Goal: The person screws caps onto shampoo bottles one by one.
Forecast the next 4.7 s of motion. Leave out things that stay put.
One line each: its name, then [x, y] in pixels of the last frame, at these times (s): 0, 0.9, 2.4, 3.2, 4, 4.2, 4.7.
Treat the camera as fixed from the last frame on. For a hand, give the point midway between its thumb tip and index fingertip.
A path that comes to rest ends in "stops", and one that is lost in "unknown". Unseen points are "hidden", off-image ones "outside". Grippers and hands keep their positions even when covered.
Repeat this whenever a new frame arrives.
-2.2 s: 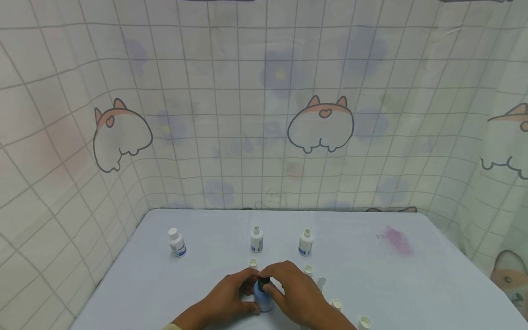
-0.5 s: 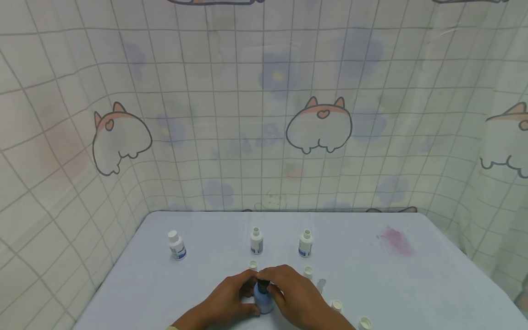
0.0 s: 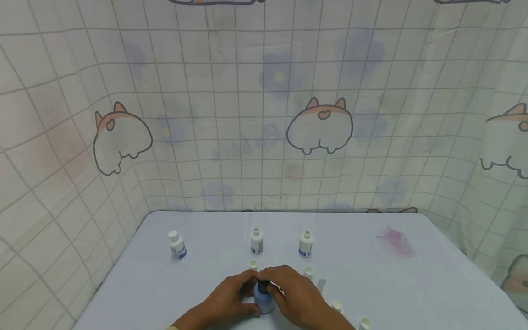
blue bottle: [263, 300] [263, 299] [263, 300] [264, 299] [260, 293] [256, 290] [247, 288]
black bottle cap: [263, 285] [263, 285] [263, 284] [263, 284] [259, 277] [255, 275] [246, 273]
left hand: [262, 290] [263, 289] [263, 290] [264, 291] [260, 284] [256, 282] [248, 280]

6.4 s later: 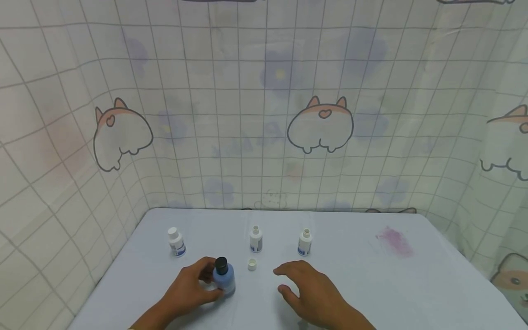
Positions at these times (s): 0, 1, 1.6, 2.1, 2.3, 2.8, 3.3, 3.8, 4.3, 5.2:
blue bottle: [224, 280] [215, 277] [209, 275] [206, 272] [204, 272] [200, 271] [195, 271] [190, 269] [184, 268] [178, 270]
black bottle cap: [221, 265] [211, 262] [205, 260] [202, 258] [201, 258] [196, 257] [190, 256] [185, 255] [179, 254] [175, 256]
left hand: [225, 273] [215, 271] [211, 270] [207, 268] [206, 268] [201, 267] [196, 266] [191, 265] [186, 264] [181, 266]

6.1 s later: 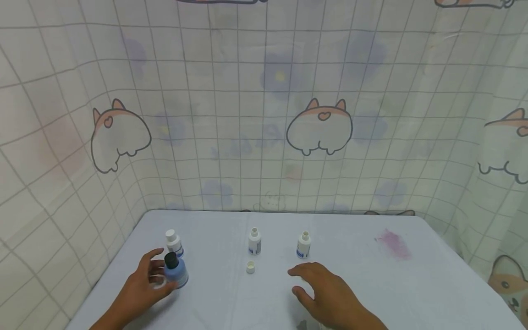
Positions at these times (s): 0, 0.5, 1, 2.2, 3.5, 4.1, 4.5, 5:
left hand: [175, 261] [170, 251] [183, 251] [244, 280] [277, 302] [286, 305] [289, 306] [296, 306]
right hand: [289, 277] [293, 278] [299, 278] [314, 280] [334, 287] [340, 292] [341, 296] [345, 302]

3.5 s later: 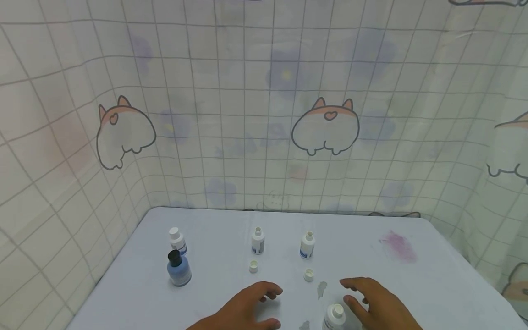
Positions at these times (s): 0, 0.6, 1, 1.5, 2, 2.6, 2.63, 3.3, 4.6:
left hand: [280, 302] [289, 306] [292, 306] [299, 306] [305, 307] [310, 307] [310, 307] [316, 307] [330, 312]
right hand: [338, 288] [344, 294] [345, 298] [349, 304] [350, 306] [354, 314] [354, 314] [359, 318] [352, 313]

